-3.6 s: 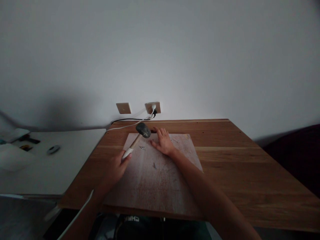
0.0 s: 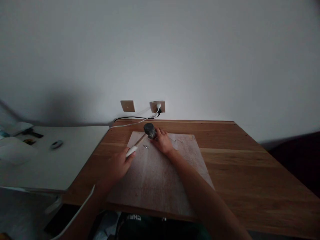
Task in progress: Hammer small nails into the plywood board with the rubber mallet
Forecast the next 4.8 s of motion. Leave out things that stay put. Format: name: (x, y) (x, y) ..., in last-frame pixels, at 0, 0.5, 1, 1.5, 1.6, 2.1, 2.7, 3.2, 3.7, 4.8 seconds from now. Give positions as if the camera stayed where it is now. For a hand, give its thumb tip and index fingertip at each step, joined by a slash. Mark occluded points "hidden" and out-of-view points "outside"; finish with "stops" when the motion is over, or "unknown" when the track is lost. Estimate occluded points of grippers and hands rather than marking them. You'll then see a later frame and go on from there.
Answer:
rubber mallet with wooden handle: (142, 139) (142, 140) (137, 138) (141, 138) (142, 140) (140, 138) (136, 137) (129, 135) (135, 137) (134, 136)
left hand: (132, 154)/(130, 154) (133, 154)/(130, 152) (129, 151)/(127, 150) (132, 151)/(131, 151) (133, 152)/(132, 152) (132, 152)/(130, 151) (129, 152)/(130, 154) (124, 151)/(125, 153) (129, 153)/(129, 154) (128, 152)/(127, 151)
right hand: (152, 140)/(152, 128) (148, 141)/(154, 123) (153, 140)/(152, 126) (150, 142)/(154, 124) (149, 142)/(154, 123) (151, 141)/(154, 124) (151, 139)/(151, 131) (145, 149)/(143, 146) (149, 139)/(146, 137) (149, 135)/(146, 136)

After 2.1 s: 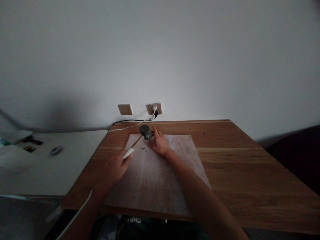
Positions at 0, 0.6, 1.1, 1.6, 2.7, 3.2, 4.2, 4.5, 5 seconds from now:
rubber mallet with wooden handle: (138, 141) (134, 140) (126, 138) (133, 140) (132, 139) (132, 139) (132, 139) stops
left hand: (129, 155)/(128, 154) (127, 155)/(128, 157) (122, 154)/(123, 156) (127, 155)/(127, 156) stops
right hand: (149, 143)/(151, 126) (149, 141)/(149, 133) (143, 151)/(141, 148) (146, 140)/(143, 139) (146, 137)/(144, 138) (145, 141)/(143, 141) (146, 142)/(143, 137) (146, 142)/(143, 135) (145, 142)/(145, 129)

